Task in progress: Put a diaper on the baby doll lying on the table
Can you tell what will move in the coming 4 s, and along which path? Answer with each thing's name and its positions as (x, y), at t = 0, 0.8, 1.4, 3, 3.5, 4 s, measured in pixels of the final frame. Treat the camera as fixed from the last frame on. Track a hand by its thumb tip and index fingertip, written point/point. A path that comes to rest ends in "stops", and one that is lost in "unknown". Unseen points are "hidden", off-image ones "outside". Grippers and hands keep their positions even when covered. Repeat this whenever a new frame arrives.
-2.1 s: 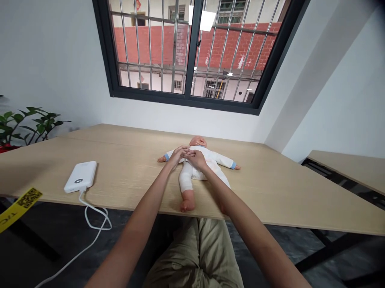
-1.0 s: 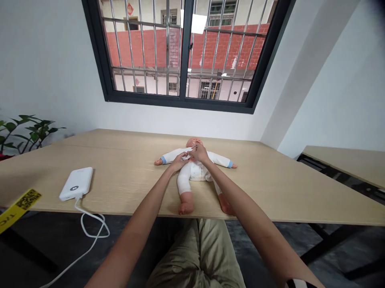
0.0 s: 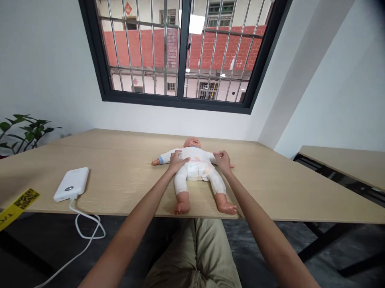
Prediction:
left hand: (189, 159)/(183, 152) (191, 161)/(193, 159) (190, 158)/(191, 155) (193, 171)/(193, 171) (196, 172)/(191, 177) (189, 172)/(189, 168)
right hand: (215, 153)/(218, 154) (204, 161)/(200, 161) (210, 154)/(204, 158) (210, 156)/(211, 153) stops

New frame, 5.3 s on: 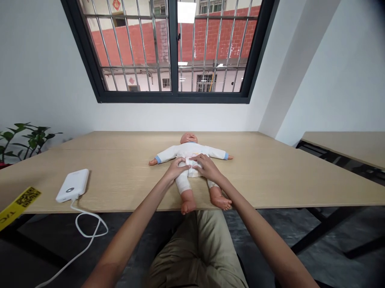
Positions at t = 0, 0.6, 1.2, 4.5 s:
left hand: (191, 166)/(188, 164) (191, 168)/(189, 167) (188, 176)/(191, 163) (191, 156)/(189, 152)
right hand: (193, 166)/(189, 160) (195, 165)/(192, 161) (196, 164)/(193, 161) (200, 154)/(202, 152)

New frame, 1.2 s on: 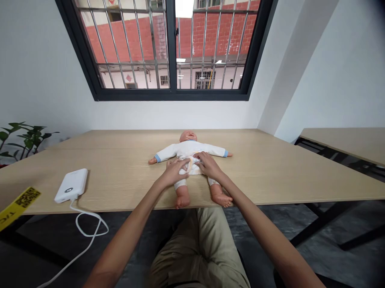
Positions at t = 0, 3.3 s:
left hand: (188, 174)/(191, 161) (191, 154)/(189, 150)
right hand: (196, 162)/(193, 159) (200, 152)/(201, 150)

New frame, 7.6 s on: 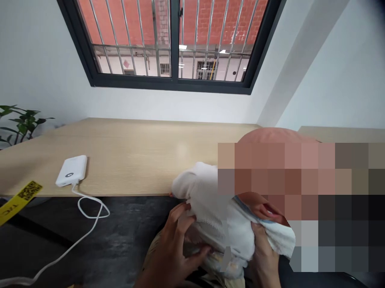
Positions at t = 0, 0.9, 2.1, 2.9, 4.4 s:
baby doll in white outfit: (223, 220) (230, 222) (231, 222) (232, 223) (231, 219)
white printed diaper: (215, 260) (216, 259) (214, 260) (223, 273) (220, 264)
left hand: (203, 244)/(196, 219) (190, 232)/(199, 213) (190, 231)/(199, 213) (228, 267)/(201, 205) (212, 242)/(202, 202)
right hand: (250, 217)/(250, 209) (251, 216)/(259, 202) (250, 213)/(265, 200) (248, 214)/(259, 203) (252, 212)/(262, 201)

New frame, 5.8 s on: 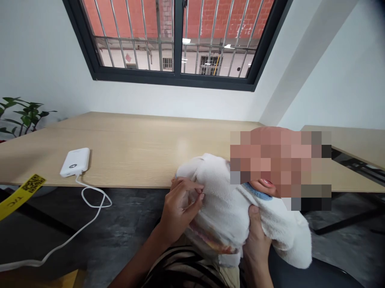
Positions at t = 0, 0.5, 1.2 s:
left hand: (200, 193)/(203, 192) (194, 194)/(197, 193) (196, 219)/(195, 187)
right hand: (250, 204)/(260, 196) (251, 203)/(262, 196) (260, 202)/(264, 192)

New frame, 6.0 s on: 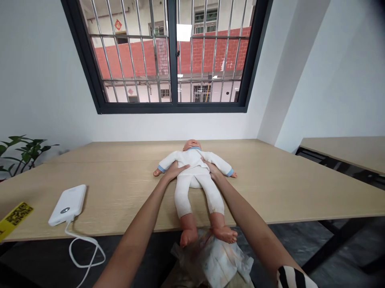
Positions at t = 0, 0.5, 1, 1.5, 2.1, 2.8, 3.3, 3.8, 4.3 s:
left hand: (190, 166)/(184, 159) (189, 165)/(185, 158) (185, 168)/(180, 170) (182, 175)/(181, 166) (179, 170)/(177, 169) stops

